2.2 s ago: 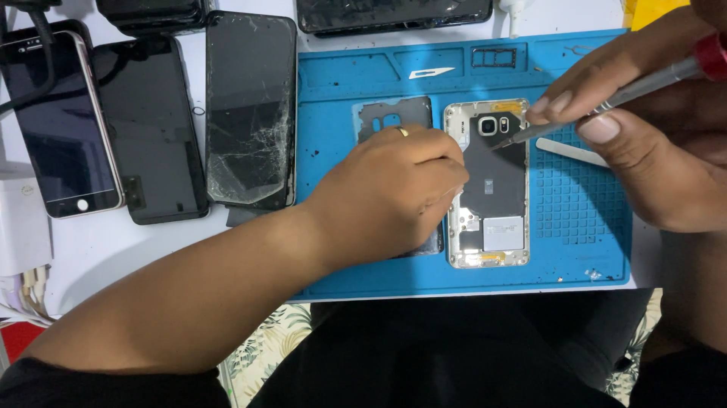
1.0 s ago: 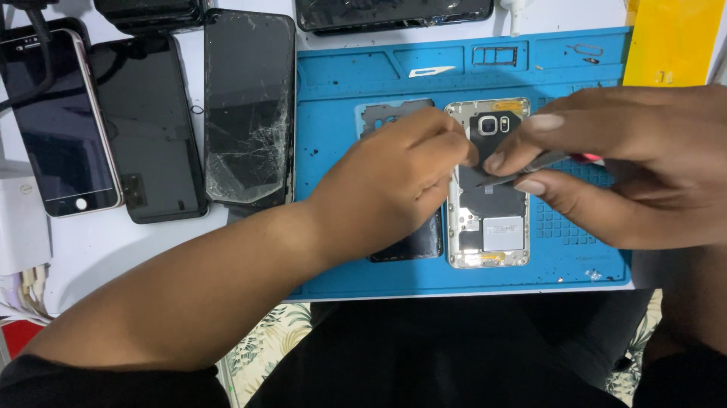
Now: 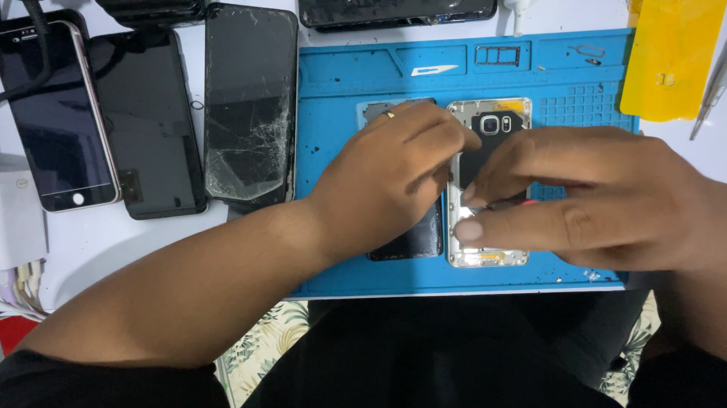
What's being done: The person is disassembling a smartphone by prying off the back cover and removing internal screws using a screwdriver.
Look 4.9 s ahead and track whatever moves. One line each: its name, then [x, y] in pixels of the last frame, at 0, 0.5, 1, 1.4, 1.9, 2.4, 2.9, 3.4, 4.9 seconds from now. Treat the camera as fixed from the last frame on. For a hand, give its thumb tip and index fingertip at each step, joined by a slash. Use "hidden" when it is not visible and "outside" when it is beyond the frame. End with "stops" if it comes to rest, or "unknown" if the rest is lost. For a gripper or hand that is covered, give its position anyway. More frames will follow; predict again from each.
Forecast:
silver precision screwdriver with red cap: [500, 204] [500, 206] [499, 208] [498, 206] [506, 196] [468, 194] [553, 149] [582, 123] [585, 62]
left hand: [435, 161]/[468, 152] [456, 162]/[468, 149] [452, 173]/[469, 152] [453, 165]/[468, 146] [452, 156]/[467, 140] [457, 157]/[466, 147] [457, 161]/[464, 159] [470, 185]/[460, 196] [450, 146]/[470, 128]
right hand: [514, 232]/[464, 232] [519, 201]/[471, 193] [506, 243]/[465, 239] [504, 241]/[468, 236] [518, 215]/[472, 223] [536, 196]/[482, 196] [546, 163]/[517, 151] [583, 141]/[620, 30] [564, 81]/[586, 31]

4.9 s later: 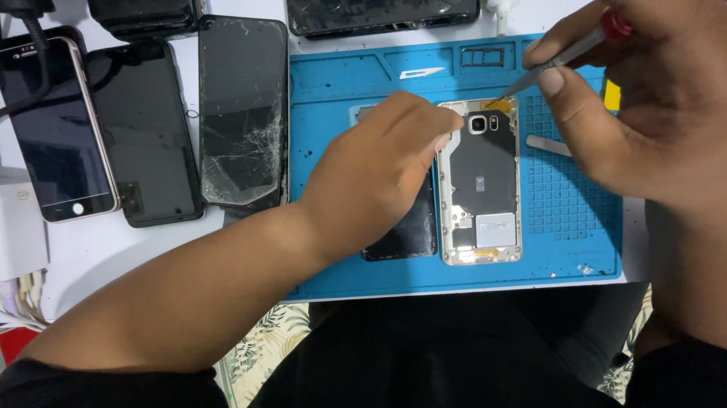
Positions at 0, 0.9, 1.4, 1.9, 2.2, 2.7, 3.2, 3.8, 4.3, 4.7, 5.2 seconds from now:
silver precision screwdriver with red cap: [561, 60] [576, 47] [574, 48] [540, 92] [556, 88] [565, 84] [586, 61] [599, 79] [606, 73] [607, 71] [598, 81]
left hand: [437, 145]/[456, 127] [444, 145]/[462, 129] [445, 144]/[461, 130] [446, 143]/[461, 132] [442, 143]/[460, 133] [451, 132]/[469, 105] [518, 35]/outside [505, 101]/[523, 83] [504, 119]/[528, 89] [505, 116]/[535, 94] [500, 116]/[531, 87]
right hand: [542, 78]/[561, 30] [566, 57]/[593, 7] [565, 66]/[588, 2] [563, 126]/[539, 81] [556, 119]/[543, 64] [543, 108]/[531, 60] [553, 52]/[575, 11] [583, 81]/[627, 6] [603, 73]/outside [606, 68]/outside [571, 86]/outside

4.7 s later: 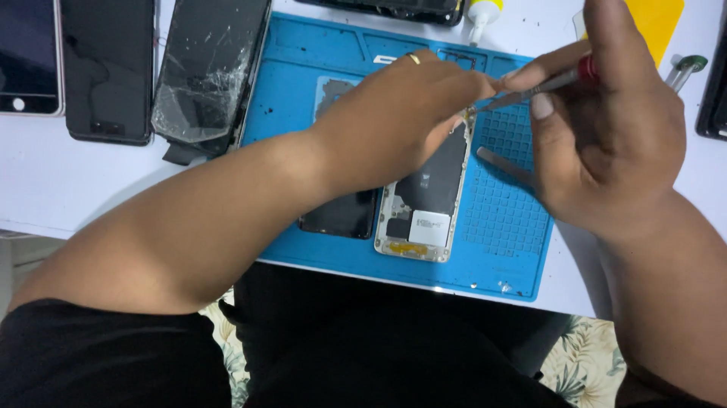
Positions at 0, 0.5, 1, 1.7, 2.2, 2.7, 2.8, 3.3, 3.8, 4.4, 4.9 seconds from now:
silver precision screwdriver with red cap: [542, 87] [534, 95] [568, 74] [635, 34] [622, 36] [567, 73] [560, 78] [556, 83] [549, 89] [548, 88] [603, 58]
left hand: [459, 119]/[489, 105] [457, 119]/[487, 96] [458, 120]/[500, 65] [470, 125]/[534, 62] [472, 126]/[527, 56] [461, 90]/[496, 8] [464, 98]/[499, 21] [466, 103]/[500, 24] [467, 105]/[501, 29] [464, 116]/[501, 58] [475, 118]/[519, 61]
right hand: [547, 88]/[611, 2] [516, 100]/[595, 14] [555, 83]/outside [623, 29]/[626, 23] [598, 38]/[615, 24] [548, 84]/outside [543, 85]/outside [544, 90]/outside [540, 97]/[629, 4] [540, 102]/[623, 11] [572, 66]/[630, 22]

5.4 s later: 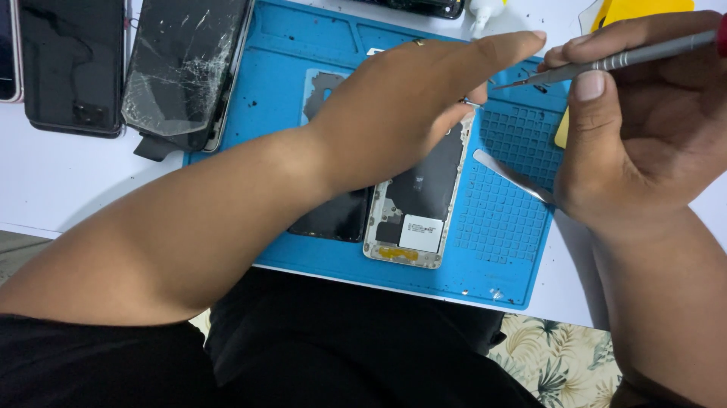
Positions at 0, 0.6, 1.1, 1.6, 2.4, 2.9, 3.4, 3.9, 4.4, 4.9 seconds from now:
silver precision screwdriver with red cap: [618, 61] [629, 62] [601, 79] [545, 108] [520, 124] [535, 114] [526, 122] [527, 125] [524, 129] [528, 124]
small silver metal piece: [469, 103] hidden hidden hidden hidden hidden hidden hidden [454, 95] [430, 135]
left hand: [473, 114]/[528, 42] [464, 122]/[533, 62] [413, 109]/[479, 66] [430, 114]/[440, 111] [434, 108]/[443, 110] [430, 109]/[455, 107] [442, 89]/[465, 76] [446, 93]/[459, 84] [447, 108]/[450, 93] [422, 153]/[409, 139]
right hand: [593, 65]/[623, 41] [597, 65]/[603, 50] [562, 91]/[627, 38] [524, 118]/[623, 33] [484, 151]/[511, 97] [514, 123]/[567, 66] [519, 134]/[564, 76] [504, 128]/[553, 90] [492, 143]/[541, 105] [501, 132]/[557, 88]

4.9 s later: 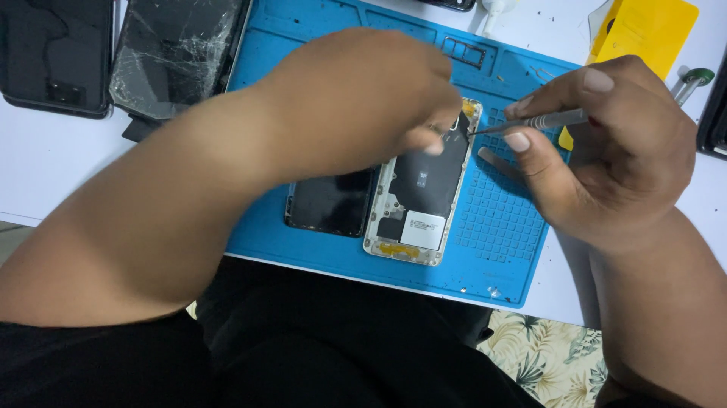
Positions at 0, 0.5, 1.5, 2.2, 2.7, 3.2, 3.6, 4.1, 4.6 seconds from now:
silver precision screwdriver with red cap: [545, 121] [548, 114] [548, 119] [551, 112] [596, 100] [645, 73] [644, 72] [559, 127] [542, 134]
small silver metal piece: [437, 129] [424, 144] hidden hidden hidden hidden hidden hidden hidden
left hand: [427, 148]/[415, 133] [414, 160]/[414, 136] [416, 117]/[426, 125] [434, 112]/[469, 109] [449, 112]/[473, 110] [449, 117]/[469, 128] [461, 117]/[464, 124] [428, 112]/[451, 123] [422, 108]/[446, 122]
right hand: [514, 129]/[583, 85] [541, 121]/[610, 54] [516, 131]/[593, 76] [545, 118]/[638, 40] [573, 114]/[700, 14] [648, 81]/[628, 58] [647, 75]/[637, 56] [538, 138]/[616, 70] [522, 143]/[593, 84]

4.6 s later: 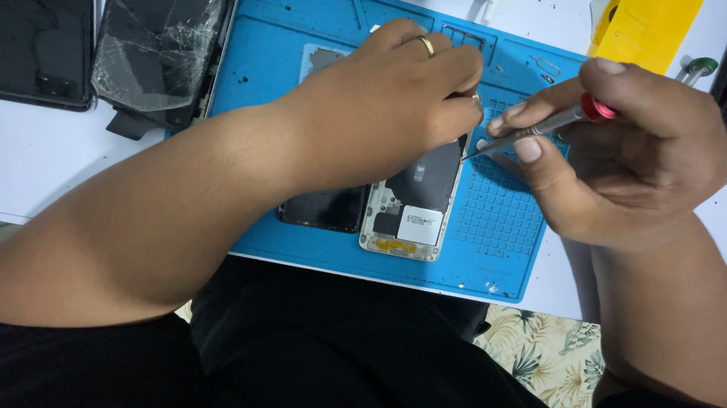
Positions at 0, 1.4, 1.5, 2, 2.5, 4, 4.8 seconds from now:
silver precision screwdriver with red cap: [543, 127] [529, 144] [519, 151] [513, 155] [527, 150] [643, 70] [647, 65]
left hand: [419, 100]/[444, 115] [435, 113]/[454, 116] [430, 117]/[458, 112] [444, 126]/[456, 118] [443, 121]/[451, 117] [435, 126]/[439, 156] [440, 114]/[431, 154]
right hand: [522, 136]/[598, 73] [522, 150]/[530, 111] [512, 163]/[525, 129] [498, 169]/[528, 150] [519, 166]/[548, 124] [665, 72]/[649, 49] [661, 61]/[646, 44]

